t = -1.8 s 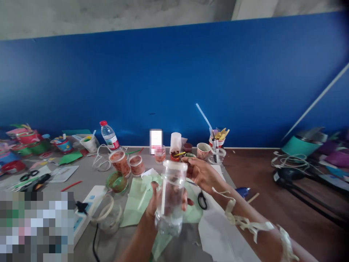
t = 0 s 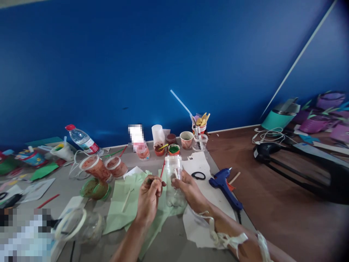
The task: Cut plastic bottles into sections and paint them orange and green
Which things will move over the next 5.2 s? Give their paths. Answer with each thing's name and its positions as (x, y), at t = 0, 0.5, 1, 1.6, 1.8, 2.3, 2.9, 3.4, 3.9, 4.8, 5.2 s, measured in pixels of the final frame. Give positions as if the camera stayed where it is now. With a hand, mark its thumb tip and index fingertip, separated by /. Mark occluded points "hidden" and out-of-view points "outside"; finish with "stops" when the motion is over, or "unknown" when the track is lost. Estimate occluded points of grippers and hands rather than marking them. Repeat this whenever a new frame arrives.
clear cut plastic bottle: (174, 183) (176, 178) (172, 181) (173, 181) (173, 180) (172, 181) (175, 183) (172, 188) (170, 193) (172, 198) (177, 204)
left hand: (159, 178)/(159, 183) (166, 193)/(174, 187) (201, 225)/(212, 224) (200, 224)/(210, 226) (200, 219)/(206, 215) (193, 220)/(206, 220) (160, 190)/(156, 180) (155, 179)/(155, 175) (150, 176)/(151, 177) (159, 176)/(161, 173) (160, 178)/(158, 167)
right hand: (173, 179)/(175, 178) (175, 177)/(177, 177) (170, 179)/(173, 176) (170, 179)/(174, 175) (169, 180)/(173, 174) (170, 181)/(174, 176) (179, 183)/(174, 176) (172, 191)/(168, 173) (168, 196)/(164, 178) (166, 193)/(167, 172) (170, 184)/(168, 181)

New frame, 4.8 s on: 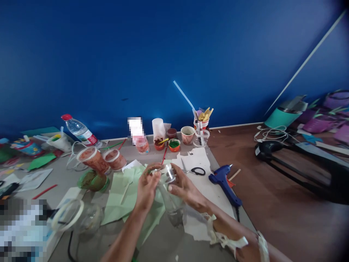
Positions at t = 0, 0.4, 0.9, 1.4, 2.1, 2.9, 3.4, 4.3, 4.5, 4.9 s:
clear cut plastic bottle: (171, 193) (176, 199) (178, 200) (178, 201) (180, 204) (173, 188) (171, 185) (172, 191) (176, 190) (174, 188)
tangle of white tape strips: (225, 240) (225, 236) (226, 235) (225, 235) (228, 235) (226, 244) (223, 248) (225, 247) (226, 245) (224, 248)
left hand: (159, 171)/(161, 167) (159, 172)/(158, 162) (159, 175)/(165, 169) (158, 176)/(163, 173) (156, 179)/(164, 173) (158, 175)/(160, 174) (156, 176)/(159, 177) (154, 176)/(156, 177) (150, 170)/(152, 172) (158, 175)/(160, 174)
right hand: (166, 188)/(167, 166) (170, 179)/(167, 176) (170, 179)/(167, 179) (170, 180)/(167, 179) (172, 181)/(166, 183) (166, 183)/(169, 172) (166, 186)/(170, 169) (164, 186)/(167, 174) (167, 181)/(169, 174) (166, 184)/(171, 172)

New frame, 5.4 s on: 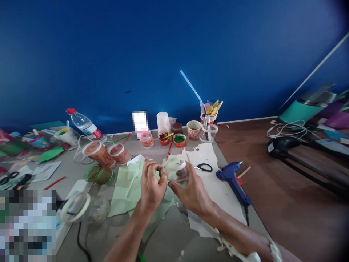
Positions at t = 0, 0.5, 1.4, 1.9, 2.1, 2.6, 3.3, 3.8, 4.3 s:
clear cut plastic bottle: (178, 182) (184, 189) (178, 184) (178, 189) (179, 190) (182, 185) (178, 190) (179, 198) (180, 195)
left hand: (159, 171)/(163, 170) (151, 165)/(152, 167) (160, 169)/(164, 169) (158, 169)/(160, 171) (158, 168)/(160, 170) (151, 164)/(156, 163) (161, 167)/(164, 173) (155, 165)/(159, 177) (153, 167)/(161, 173)
right hand: (172, 182)/(176, 166) (176, 178)/(179, 169) (173, 182)/(178, 167) (170, 182)/(174, 171) (171, 182)/(174, 173) (174, 177)/(178, 170) (171, 182)/(174, 173) (171, 182)/(171, 175) (171, 181)/(172, 175)

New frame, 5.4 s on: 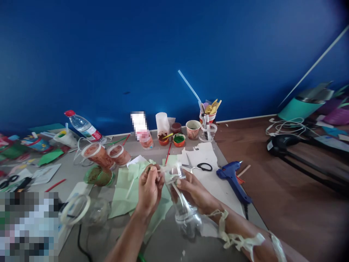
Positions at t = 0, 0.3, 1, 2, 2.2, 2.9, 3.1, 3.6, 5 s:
clear cut plastic bottle: (183, 199) (196, 186) (181, 188) (182, 188) (183, 186) (188, 187) (188, 186) (189, 183) (182, 191)
tangle of white tape strips: (237, 239) (243, 232) (238, 236) (238, 236) (237, 234) (235, 233) stops
left hand: (153, 163)/(153, 175) (146, 160)/(151, 170) (161, 165)/(160, 166) (159, 164)/(160, 165) (158, 164)/(161, 164) (162, 166)/(163, 165) (161, 165)/(162, 164) (160, 167)/(162, 163) (165, 169)/(165, 164)
right hand: (182, 176)/(174, 174) (203, 161)/(180, 164) (182, 169)/(173, 161) (183, 173)/(176, 165) (186, 171)/(174, 167) (192, 165)/(177, 171) (190, 165)/(176, 172) (188, 161)/(172, 172) (186, 167)/(170, 170)

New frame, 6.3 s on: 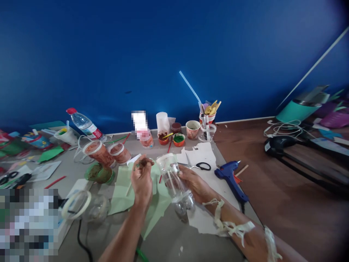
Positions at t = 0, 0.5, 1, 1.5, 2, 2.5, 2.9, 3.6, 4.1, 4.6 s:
clear cut plastic bottle: (176, 186) (182, 175) (233, 161) (172, 143) (158, 134) (172, 128) (160, 130) (160, 130) (160, 136) (190, 138)
tangle of white tape strips: (230, 227) (242, 232) outside (223, 202) (186, 179) (191, 196) (202, 201) (193, 199) (179, 199) (178, 172)
left hand: (151, 161)/(146, 158) (154, 164)/(151, 161) (162, 165)/(161, 163) (183, 181)/(183, 180) (182, 184)/(178, 175) (178, 197)/(186, 194) (197, 198)/(194, 192) (190, 208)/(186, 188) (168, 204)/(169, 183) (159, 183)/(173, 167)
right hand: (177, 174)/(171, 167) (187, 166)/(179, 155) (247, 144)/(218, 139) (173, 135)/(174, 132) (155, 133)/(161, 126) (168, 126)/(176, 118) (158, 129)/(166, 122) (158, 129)/(165, 119) (163, 144)/(162, 130) (187, 142)/(194, 126)

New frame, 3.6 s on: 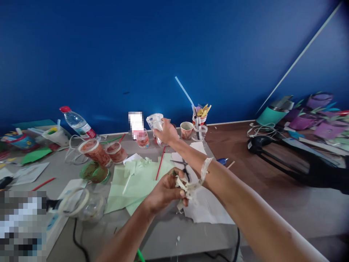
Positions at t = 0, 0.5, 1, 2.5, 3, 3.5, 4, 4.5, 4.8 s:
clear cut plastic bottle: (156, 130) (157, 135) (186, 135) (186, 148) (186, 150) (192, 149) (173, 160) (163, 167) (163, 166)
tangle of white tape strips: (189, 187) (178, 186) (177, 163) (181, 204) hidden hidden hidden hidden hidden
left hand: (187, 194)/(183, 179) (169, 190)/(168, 174) (160, 173)/(172, 160) (166, 186)/(170, 187) unknown
right hand: (156, 128)/(161, 120) (160, 142)/(159, 129) (183, 138)/(189, 125) (188, 145)/(186, 133) (188, 144)/(186, 134) (195, 143)/(192, 135) (176, 158)/(175, 147) (189, 161)/(188, 153) (186, 174)/(188, 165)

